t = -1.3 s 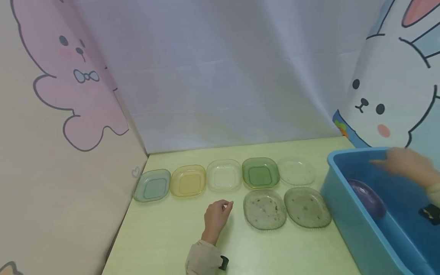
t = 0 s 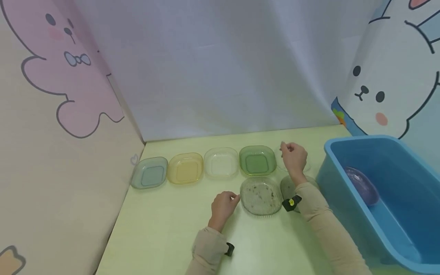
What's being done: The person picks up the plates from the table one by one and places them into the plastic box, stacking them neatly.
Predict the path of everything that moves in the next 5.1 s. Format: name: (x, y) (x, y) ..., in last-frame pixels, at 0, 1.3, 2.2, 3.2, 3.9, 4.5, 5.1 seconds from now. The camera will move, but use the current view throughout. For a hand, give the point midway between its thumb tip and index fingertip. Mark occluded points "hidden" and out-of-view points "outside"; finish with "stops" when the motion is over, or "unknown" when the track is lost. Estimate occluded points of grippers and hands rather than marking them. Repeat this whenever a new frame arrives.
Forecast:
heavily speckled gray translucent plate: (261, 196) (261, 196) (258, 196) (248, 176) (250, 182) (249, 179) (254, 134)
left hand: (238, 198) (239, 200) (238, 201) (227, 182) stops
right hand: (281, 145) (290, 177) (291, 180) (288, 182) (270, 183) (269, 180) (272, 143)

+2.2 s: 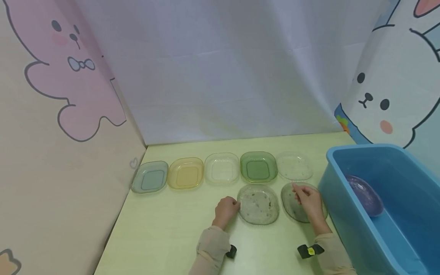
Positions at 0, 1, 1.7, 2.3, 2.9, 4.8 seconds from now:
heavily speckled gray translucent plate: (258, 204) (247, 184) (250, 190) (249, 187) (255, 141) hidden
left hand: (238, 208) (226, 189) (228, 193) (228, 191) (227, 191) (229, 202)
right hand: (292, 188) (289, 190) (271, 191) (270, 188) (272, 151) unknown

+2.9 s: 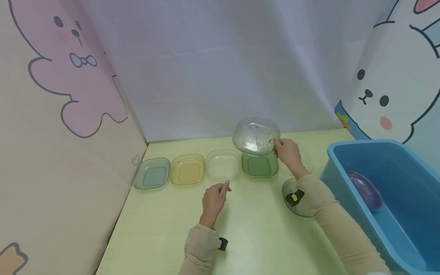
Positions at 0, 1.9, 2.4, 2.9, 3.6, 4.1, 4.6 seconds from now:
heavily speckled gray translucent plate: (256, 137) hidden hidden hidden (363, 187) stops
left hand: (229, 186) (231, 197) (233, 197) (233, 197) (241, 199) (254, 202) (263, 203)

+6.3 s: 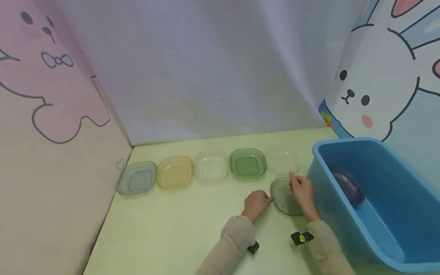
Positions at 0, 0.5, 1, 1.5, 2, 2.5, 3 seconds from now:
spotted smoky gray plate: (288, 196) (290, 195) (291, 198) (257, 196) (231, 188) (231, 180) (235, 186)
left hand: (270, 201) (273, 203) (267, 202) (235, 202) (212, 196) (213, 188) (217, 192)
right hand: (289, 179) (294, 179) (295, 180) (296, 179) (279, 181) (272, 182) (258, 186)

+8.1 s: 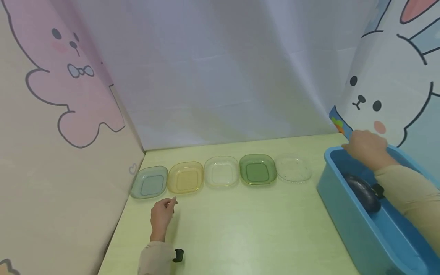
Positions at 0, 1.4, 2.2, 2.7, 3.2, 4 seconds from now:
pale blue gold-rimmed plate: (150, 183) (149, 182) (148, 177) (175, 174) (224, 193) hidden
left hand: (175, 201) (150, 197) (145, 197) (161, 195) (201, 203) unknown
right hand: (343, 145) (291, 169) (289, 188) (282, 190) (274, 191) unknown

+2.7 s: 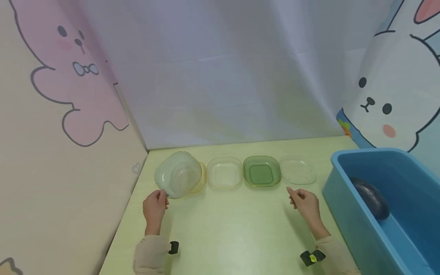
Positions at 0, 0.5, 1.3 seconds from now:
pale blue gold-rimmed plate: (178, 175) (228, 196) hidden
left hand: (164, 195) (205, 205) unknown

